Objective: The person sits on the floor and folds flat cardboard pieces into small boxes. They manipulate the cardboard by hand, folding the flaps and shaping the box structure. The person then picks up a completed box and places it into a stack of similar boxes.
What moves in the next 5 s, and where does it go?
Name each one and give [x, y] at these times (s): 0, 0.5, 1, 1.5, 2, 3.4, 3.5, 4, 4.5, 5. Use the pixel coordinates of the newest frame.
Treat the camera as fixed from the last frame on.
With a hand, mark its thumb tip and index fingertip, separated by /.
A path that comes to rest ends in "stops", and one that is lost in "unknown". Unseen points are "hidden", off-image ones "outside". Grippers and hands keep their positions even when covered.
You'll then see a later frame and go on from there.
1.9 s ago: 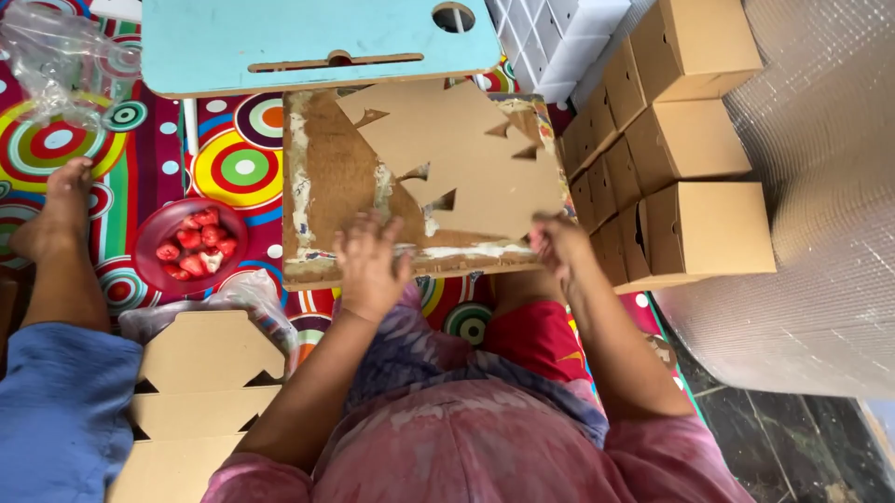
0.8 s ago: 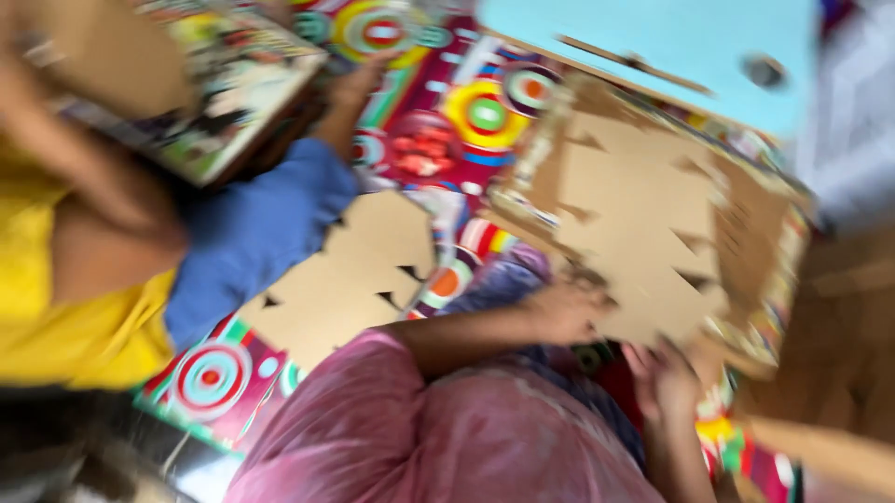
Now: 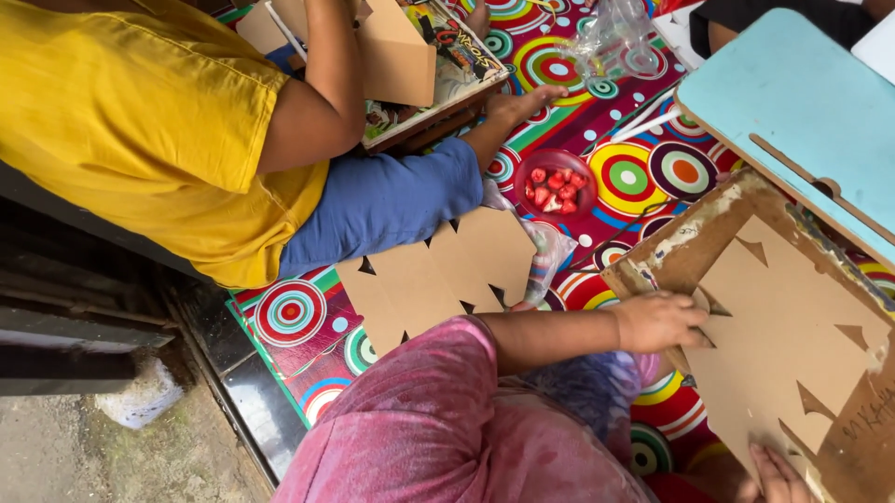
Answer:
brown die-cut cardboard box blank: [776, 342] [799, 339] [811, 328] [820, 332] [827, 338] [808, 334] [814, 330] [826, 335] [820, 353] [814, 347]
left hand: [675, 338]/[707, 345] [652, 345]/[695, 332] [683, 356]/[673, 348] [694, 360]/[684, 351] [694, 357]/[690, 342] [688, 372]/[705, 359] [693, 369]/[699, 359] [700, 379]/[719, 360] [693, 400]/[710, 381] [671, 362]/[680, 360]
right hand: [752, 473]/[757, 438] [720, 432]/[731, 413] [710, 398]/[721, 396] [722, 392]/[723, 396] [698, 394]/[713, 378] [689, 400]/[715, 378] [690, 393]/[715, 372] [722, 424]/[738, 398] [752, 446]/[765, 441] [705, 454]/[749, 433]

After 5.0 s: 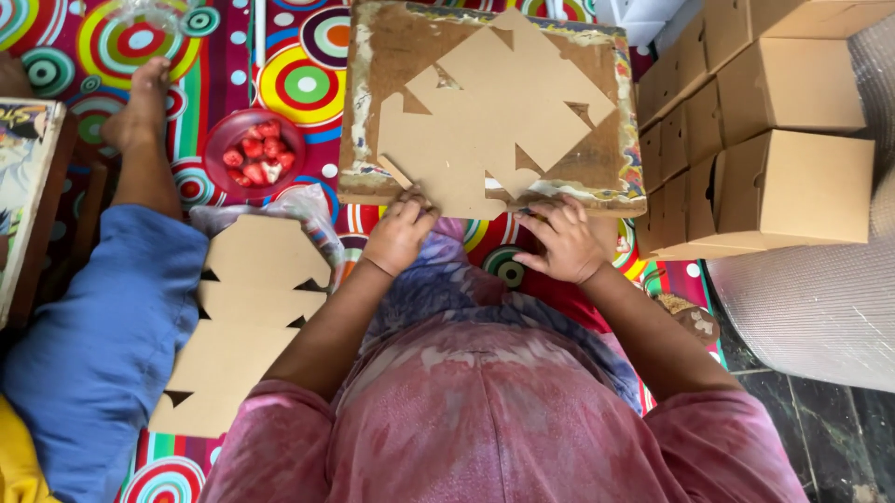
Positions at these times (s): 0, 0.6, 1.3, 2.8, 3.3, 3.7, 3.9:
brown die-cut cardboard box blank: [492, 115] [513, 157] [505, 156] [510, 171] [515, 176] [510, 178] [507, 180]
left hand: [437, 220]/[442, 211] [432, 222]/[434, 216] [417, 196]/[407, 191] [391, 151]/[380, 117] [386, 153]/[366, 130] [379, 154]/[366, 123] [374, 151]/[380, 132]
right hand: [512, 255]/[517, 214] [483, 235]/[469, 205] [446, 191]/[453, 187] [395, 201]/[394, 164] [400, 201]/[397, 170] [406, 200]/[402, 173] [416, 203]/[413, 175]

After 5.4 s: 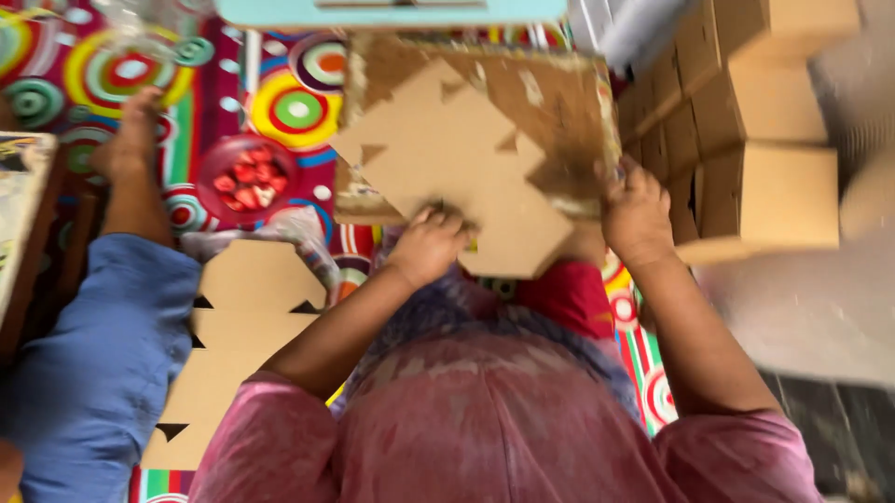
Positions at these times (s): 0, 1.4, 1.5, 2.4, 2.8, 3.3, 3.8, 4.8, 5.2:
brown die-cut cardboard box blank: [450, 168] [431, 174] [425, 173] [422, 185] [425, 186] [422, 188] [419, 188] [446, 180] [448, 169]
left hand: [469, 240]/[468, 236] [511, 204]/[512, 196] [509, 203]/[505, 197] [499, 184]/[492, 170] [501, 179]/[494, 165] [503, 183]/[495, 173] [505, 182]/[499, 157] [416, 249]/[429, 230] [412, 235]/[423, 224]
right hand: [605, 192]/[595, 168] [533, 197]/[545, 200] [527, 197]/[542, 196] [502, 219]/[505, 196] [551, 196]/[549, 183] [540, 202]/[545, 182] [515, 207]/[521, 189] [495, 252]/[483, 217] [506, 224]/[495, 209]

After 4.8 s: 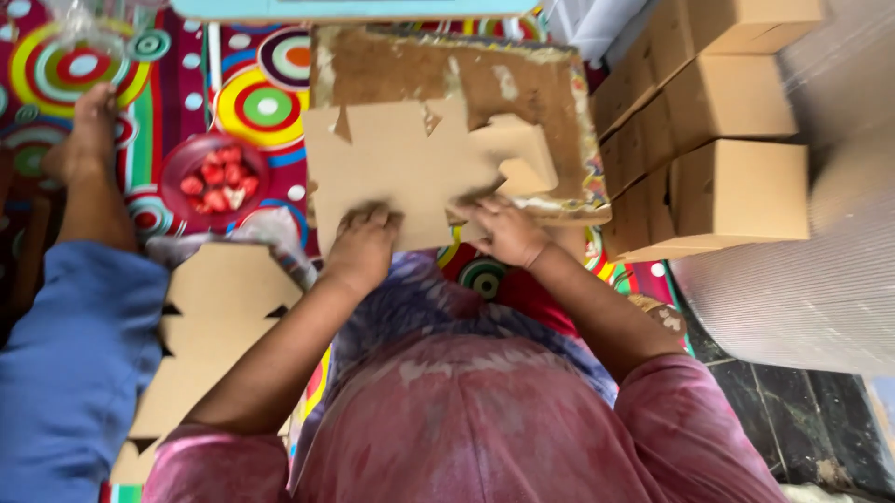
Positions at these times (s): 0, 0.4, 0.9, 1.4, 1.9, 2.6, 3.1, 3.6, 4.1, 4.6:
brown die-cut cardboard box blank: [417, 168] [418, 156] [421, 138] [416, 135] [422, 137] [430, 150] [430, 144] [435, 140] [438, 143] [430, 149]
left hand: [386, 239]/[400, 219] [380, 223]/[392, 213] [445, 180]/[443, 172] [436, 167]/[424, 165] [446, 169]/[429, 167] [411, 176]/[417, 155] [392, 214]/[391, 182] [387, 174]/[370, 160] [384, 174]/[370, 155] [304, 167]/[316, 153]
right hand: [467, 242]/[455, 206] [478, 213]/[467, 198] [456, 177]/[472, 170] [437, 206]/[444, 182] [448, 209]/[456, 187] [459, 232]/[466, 192] [442, 193]/[445, 178] [413, 209]/[413, 196] [418, 223]/[418, 193] [369, 230]/[363, 199]

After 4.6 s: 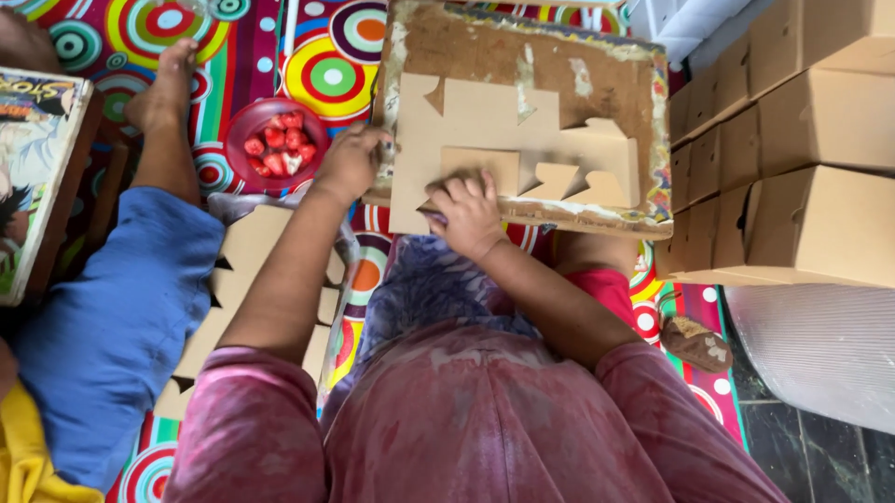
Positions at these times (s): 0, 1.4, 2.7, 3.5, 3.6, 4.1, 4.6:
brown die-cut cardboard box blank: [501, 147] [506, 138] [493, 158] [499, 129] stops
left hand: [374, 151]/[388, 138] [401, 169]/[360, 139] [443, 254]/[430, 238] [465, 225]/[470, 195] [469, 227]/[476, 192] [470, 211]/[482, 199] [470, 209]/[475, 184]
right hand: [429, 220]/[428, 189] [405, 209]/[402, 181] [514, 245]/[512, 235] [526, 227]/[529, 209] [526, 226]/[528, 208] [526, 225]/[529, 207] [523, 226]/[520, 195]

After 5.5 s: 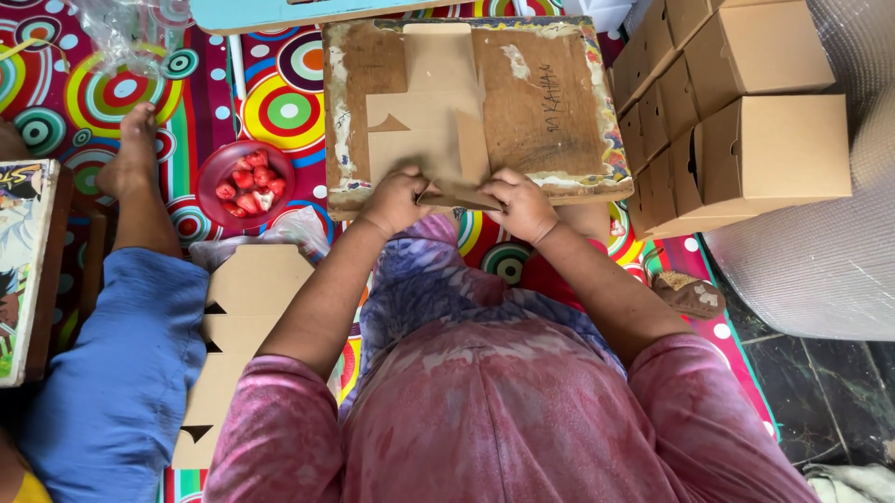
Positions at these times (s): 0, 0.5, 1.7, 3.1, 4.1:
brown die-cut cardboard box blank: [434, 126] [438, 125] [413, 117] [403, 122] [405, 115]
left hand: [436, 204]/[435, 195] [429, 210]/[431, 199] [404, 184]/[390, 176] [451, 207]/[427, 176] [375, 149]/[372, 139]
right hand: [481, 203]/[478, 193] [522, 190]/[537, 153] [451, 153]/[470, 152] [460, 151]/[463, 115] [391, 171]/[397, 156]

